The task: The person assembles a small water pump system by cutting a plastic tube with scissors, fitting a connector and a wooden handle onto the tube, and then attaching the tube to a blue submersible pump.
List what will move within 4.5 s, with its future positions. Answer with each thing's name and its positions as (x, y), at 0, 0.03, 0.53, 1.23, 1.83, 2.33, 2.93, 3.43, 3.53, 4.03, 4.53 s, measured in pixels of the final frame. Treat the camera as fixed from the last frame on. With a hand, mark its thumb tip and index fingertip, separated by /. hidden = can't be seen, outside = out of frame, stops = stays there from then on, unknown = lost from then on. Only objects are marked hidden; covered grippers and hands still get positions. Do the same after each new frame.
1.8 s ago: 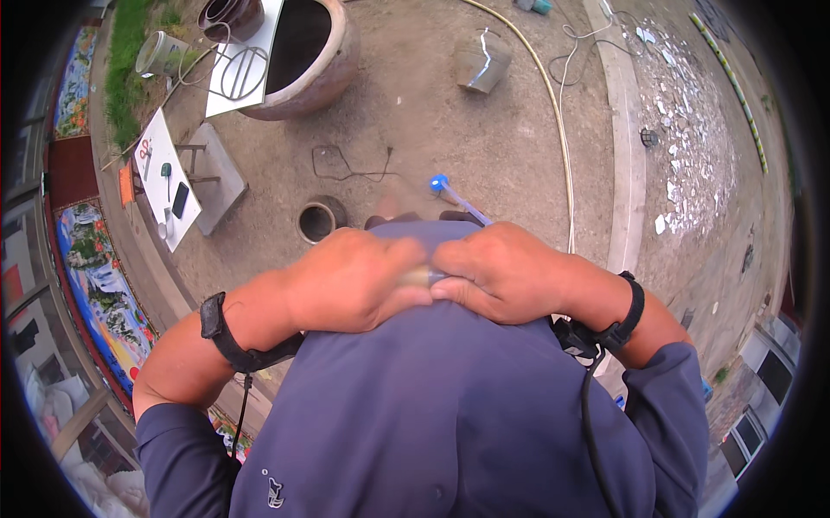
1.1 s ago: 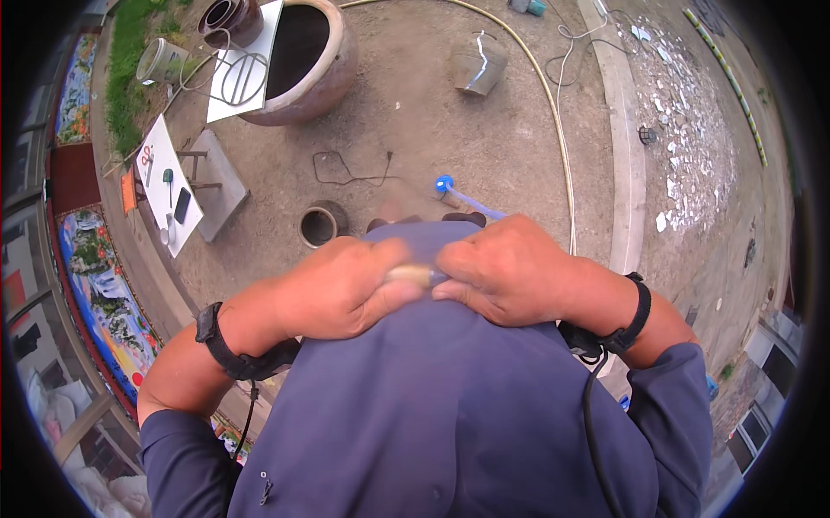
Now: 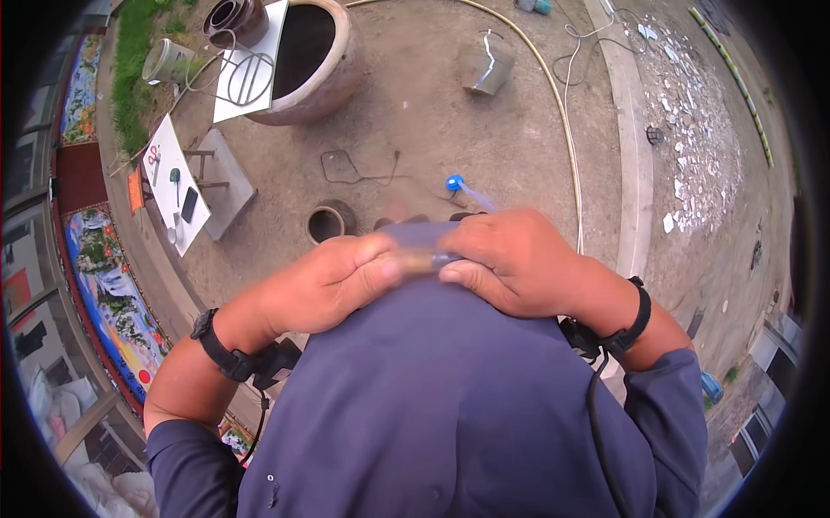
clear plastic tube: (482, 201) (482, 203) (484, 207) (480, 198) (475, 209) (479, 214) (477, 199) (457, 240) (455, 238) (441, 233) (449, 210)
short wooden handle: (414, 262) (414, 264) (413, 273) (406, 243) (415, 263) (405, 268) (401, 236) (424, 240) (423, 238) (412, 230) (424, 206)
left hand: (405, 261)/(398, 282) (405, 263)/(397, 281) (414, 287)/(405, 279) (412, 261)/(402, 242) (411, 285)/(397, 235) (405, 279)/(381, 265) (395, 236)/(393, 250) (422, 266)/(412, 214) (423, 263)/(408, 214) (408, 231)/(401, 224) (412, 190)/(414, 209)
right hand: (446, 272)/(452, 250) (446, 276)/(454, 258) (441, 286)/(459, 275) (446, 262)/(460, 247) (452, 283)/(448, 280) (432, 289)/(445, 277) (435, 262)/(457, 245) (457, 256)/(482, 264) (453, 252)/(479, 261) (441, 251)/(456, 239) (448, 225)/(465, 215)

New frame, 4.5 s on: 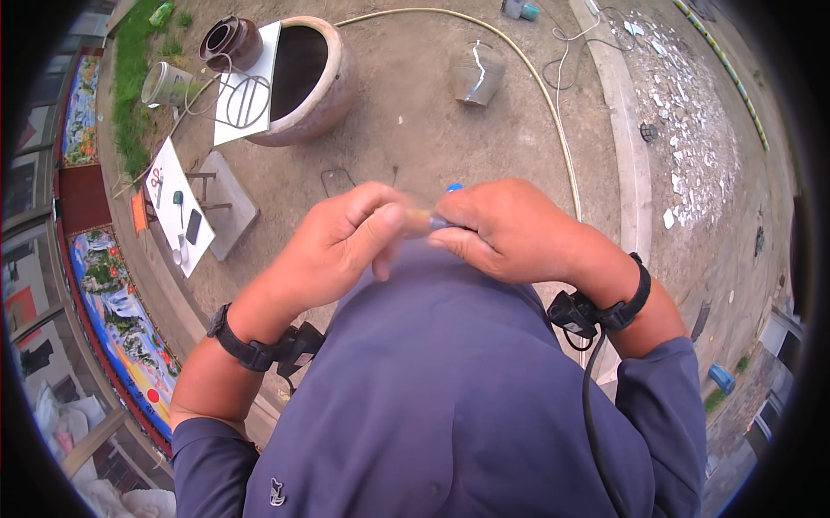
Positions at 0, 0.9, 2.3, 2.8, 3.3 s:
blue submersible pump with black cord: (455, 188) (535, 181) (628, 259) (547, 208) (682, 297)
clear plastic tube: (440, 223) (635, 250) hidden (593, 435) (707, 361)
short wooden handle: (415, 220) (768, 254) hidden hidden hidden
left hand: (401, 206)/(406, 224) (419, 191)/(421, 179) (559, 217)/(554, 199) (540, 252)/(560, 240) (542, 204)/(537, 195)
right hand: (439, 237)/(456, 226) (761, 284)/(734, 236) unknown

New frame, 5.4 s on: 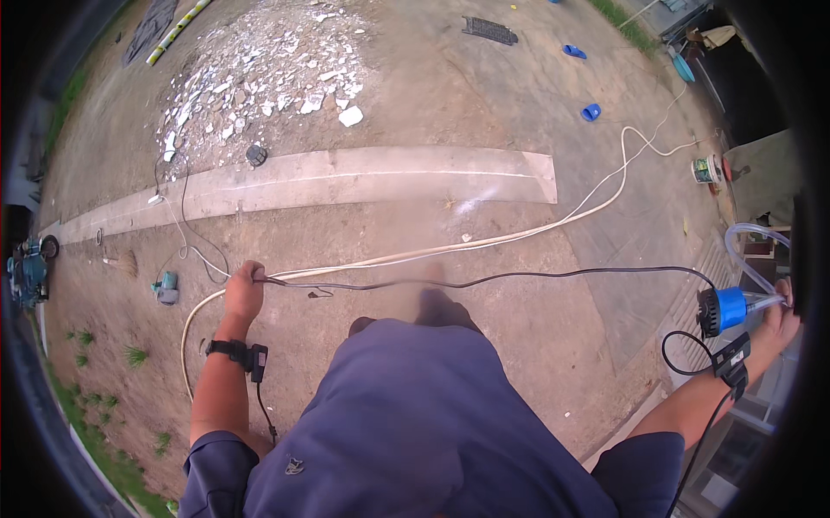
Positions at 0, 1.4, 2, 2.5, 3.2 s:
blue submersible pump with black cord: (722, 310) outside outside outside outside
left hand: (261, 269)/(260, 268) outside outside outside outside

